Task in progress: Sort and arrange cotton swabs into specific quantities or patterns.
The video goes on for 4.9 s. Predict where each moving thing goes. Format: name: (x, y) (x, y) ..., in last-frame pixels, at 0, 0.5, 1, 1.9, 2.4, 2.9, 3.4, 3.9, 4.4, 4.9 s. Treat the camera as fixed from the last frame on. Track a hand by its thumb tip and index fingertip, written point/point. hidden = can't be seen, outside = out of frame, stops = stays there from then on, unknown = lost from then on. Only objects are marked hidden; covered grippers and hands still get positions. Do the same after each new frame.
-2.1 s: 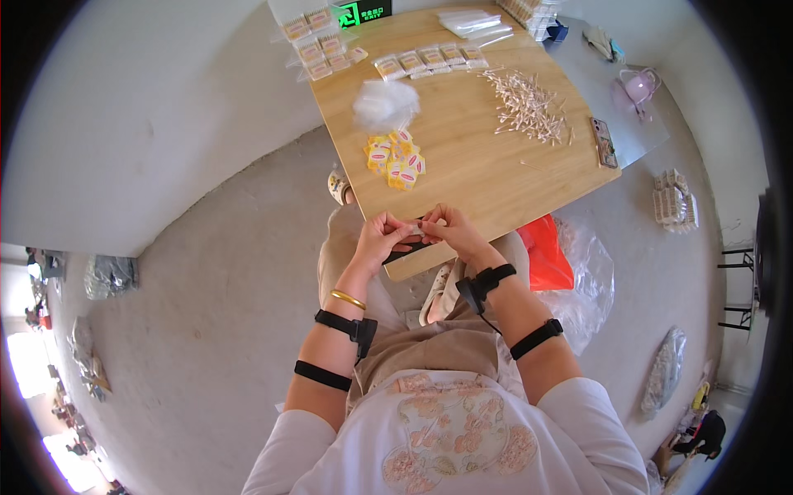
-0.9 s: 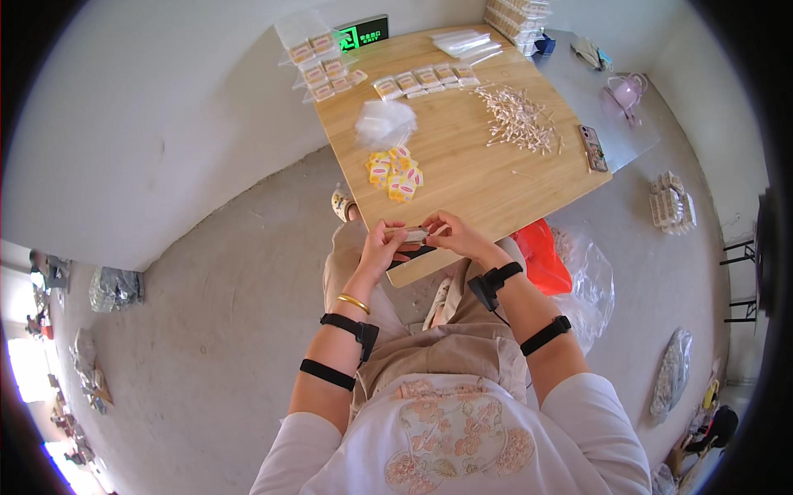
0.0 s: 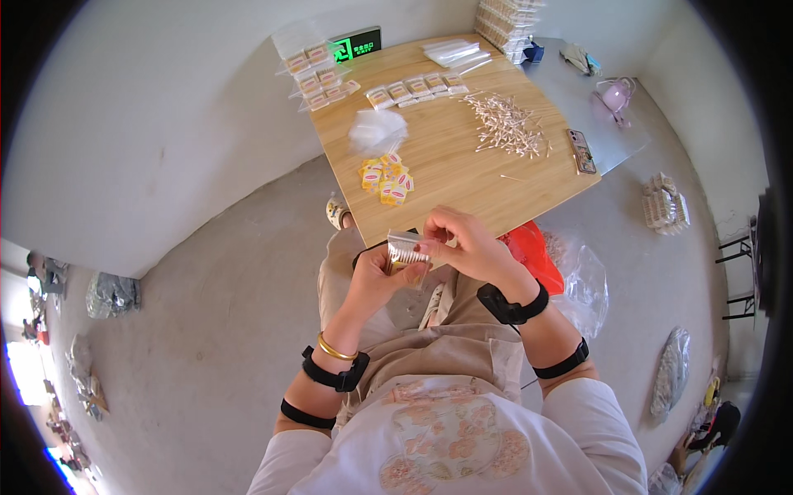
clear packet of cotton swabs with yellow label: (406, 254) (416, 260) (413, 265) (410, 276) (411, 275) (398, 265) (397, 263) (409, 271) (407, 237) (394, 247)
left hand: (420, 265)/(419, 254) (428, 276)/(428, 261) (422, 281)/(429, 269) (411, 285)/(423, 273) (416, 287)/(425, 275) (416, 281)/(412, 260) (412, 279)/(409, 259) (424, 287)/(421, 272) (373, 235)/(393, 234) (345, 234)/(371, 245)
right hand: (421, 242)/(429, 239) (430, 230)/(436, 249) (443, 236)/(441, 250) (441, 262)/(435, 251) (438, 271)/(434, 256) (424, 254)/(430, 252) (420, 238)/(426, 240) (400, 258)/(419, 256) (428, 200)/(425, 222) (426, 216)/(429, 233)

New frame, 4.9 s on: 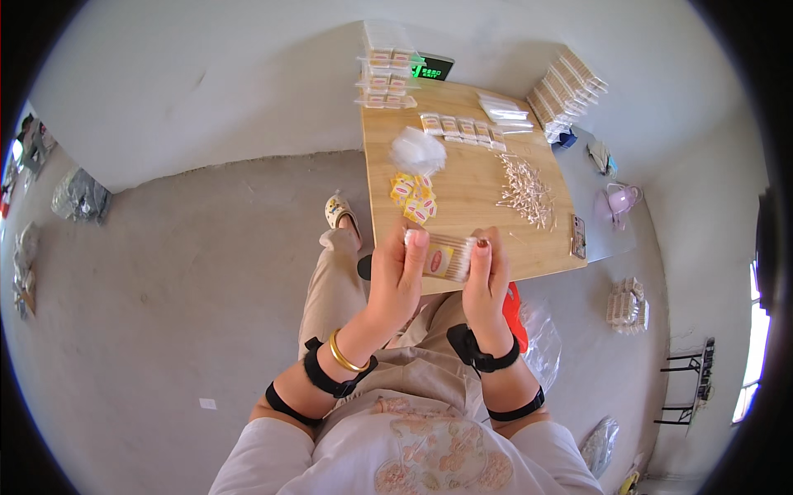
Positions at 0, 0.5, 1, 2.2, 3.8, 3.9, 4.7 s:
clear packet of cotton swabs with yellow label: (444, 257) (436, 254) (421, 255) (400, 238) (482, 319) (483, 320) (479, 346)
left hand: (414, 229)/(422, 249) (438, 244)/(432, 236) (321, 280)/(320, 278) (399, 245)/(402, 245) (467, 345)/(497, 325) (469, 345)/(498, 326) (480, 367)/(521, 351)
right hand: (480, 240)/(471, 257) (474, 238)/(471, 255) (426, 240)/(433, 247) (429, 213)/(425, 234) (438, 304)/(439, 292) (436, 305)/(437, 294) (428, 325)/(432, 323)

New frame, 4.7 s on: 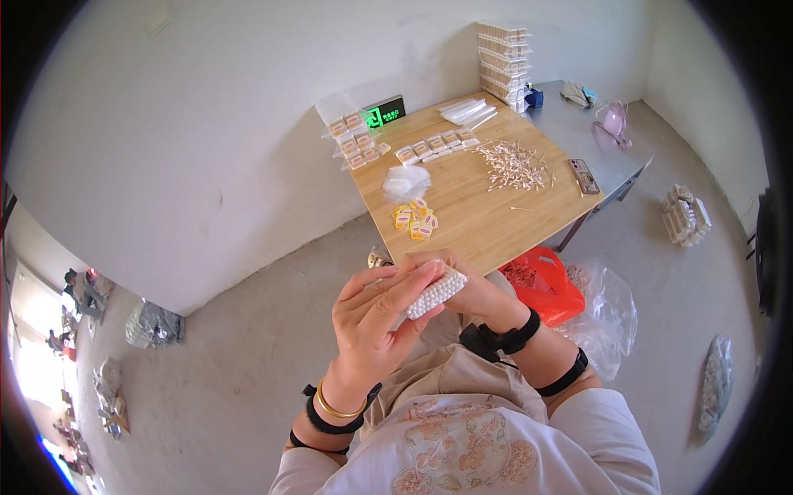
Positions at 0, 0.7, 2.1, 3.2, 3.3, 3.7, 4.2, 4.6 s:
clear packet of cotton swabs with yellow label: (436, 291) (430, 288) (403, 247) (421, 245) (424, 247) (434, 263) (437, 265) (436, 271)
left hand: (437, 305)/(433, 270) (431, 310)/(420, 279) (393, 257)/(408, 257) (422, 262)/(402, 251) (419, 266)/(398, 253) (419, 282)/(404, 259) (430, 282)/(413, 261) (428, 279)/(412, 261)
right hand: (402, 294)/(404, 291) (406, 294)/(398, 284) (440, 239)/(435, 261) (452, 252)/(436, 261) (448, 258)/(432, 264) (438, 273)/(428, 274) (435, 278)/(426, 276) (431, 279)/(423, 277)

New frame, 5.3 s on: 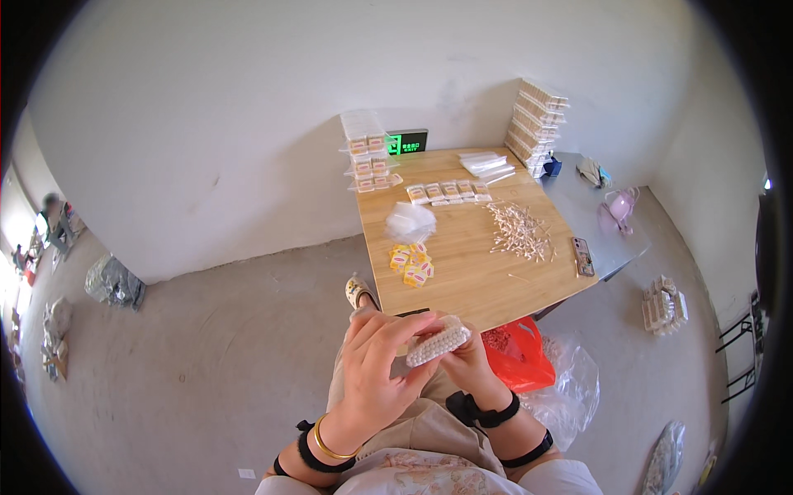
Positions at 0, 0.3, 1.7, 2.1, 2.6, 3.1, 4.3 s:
clear packet of cotton swabs with yellow label: (437, 342) (445, 343) (509, 395) (508, 399) (492, 395) (462, 385) (424, 330)
left hand: (435, 344)/(425, 317) (436, 349)/(429, 325) (443, 393)/(468, 377) (438, 400)/(463, 379) (436, 389)/(447, 377) (419, 369)/(421, 355) (382, 329)/(384, 311)
right hand: (418, 348)/(414, 337) (418, 346)/(417, 341) (424, 357)/(418, 343) (422, 363)/(415, 352) (417, 360)/(407, 352) (411, 357)/(402, 349) (437, 318)/(425, 327)

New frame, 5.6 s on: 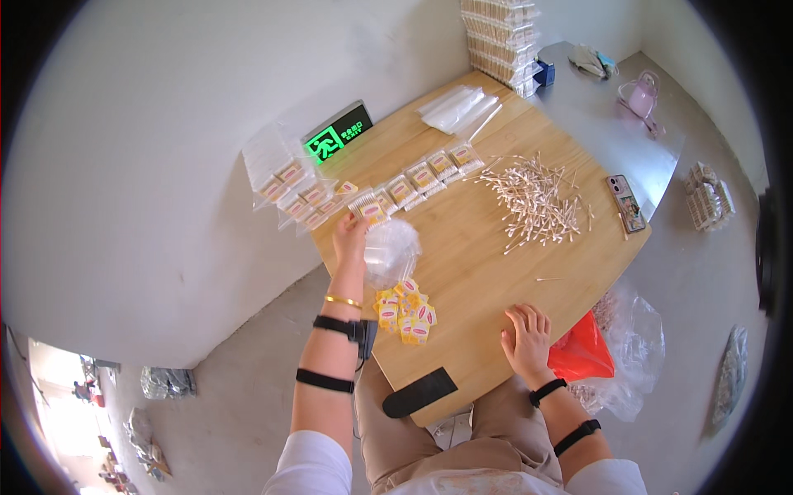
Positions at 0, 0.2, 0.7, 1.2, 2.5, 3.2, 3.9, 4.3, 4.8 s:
clear packet of cotton swabs with yellow label: (369, 208) (387, 202) (378, 198) (386, 191) stops
left hand: (367, 219)/(358, 214) (378, 208)/(377, 207) (377, 198)/(365, 192) (405, 205)/(368, 176) (432, 204)/(420, 149) (441, 196)/(429, 151) (455, 186)/(436, 139) (455, 184)/(444, 136) (478, 179)/(465, 125)

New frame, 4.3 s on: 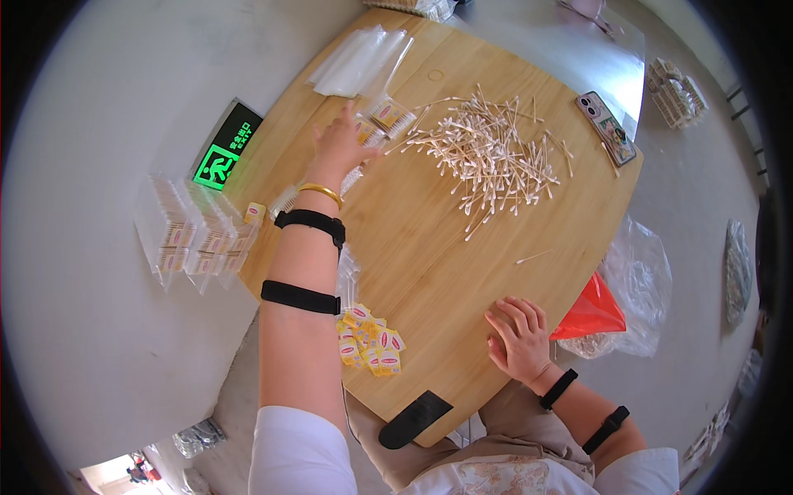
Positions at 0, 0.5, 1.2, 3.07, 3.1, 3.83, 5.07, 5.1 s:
small empty clear zip bag: hidden hidden hidden hidden hidden (330, 268) (376, 421) (378, 424)
left hand: (381, 157)/(349, 102) (408, 143)/(371, 81) (387, 133)/(346, 91) (363, 229)/(340, 217) (356, 237)/(336, 224) (335, 285)/(320, 272) (363, 430)/(367, 425) (365, 434)/(366, 428)

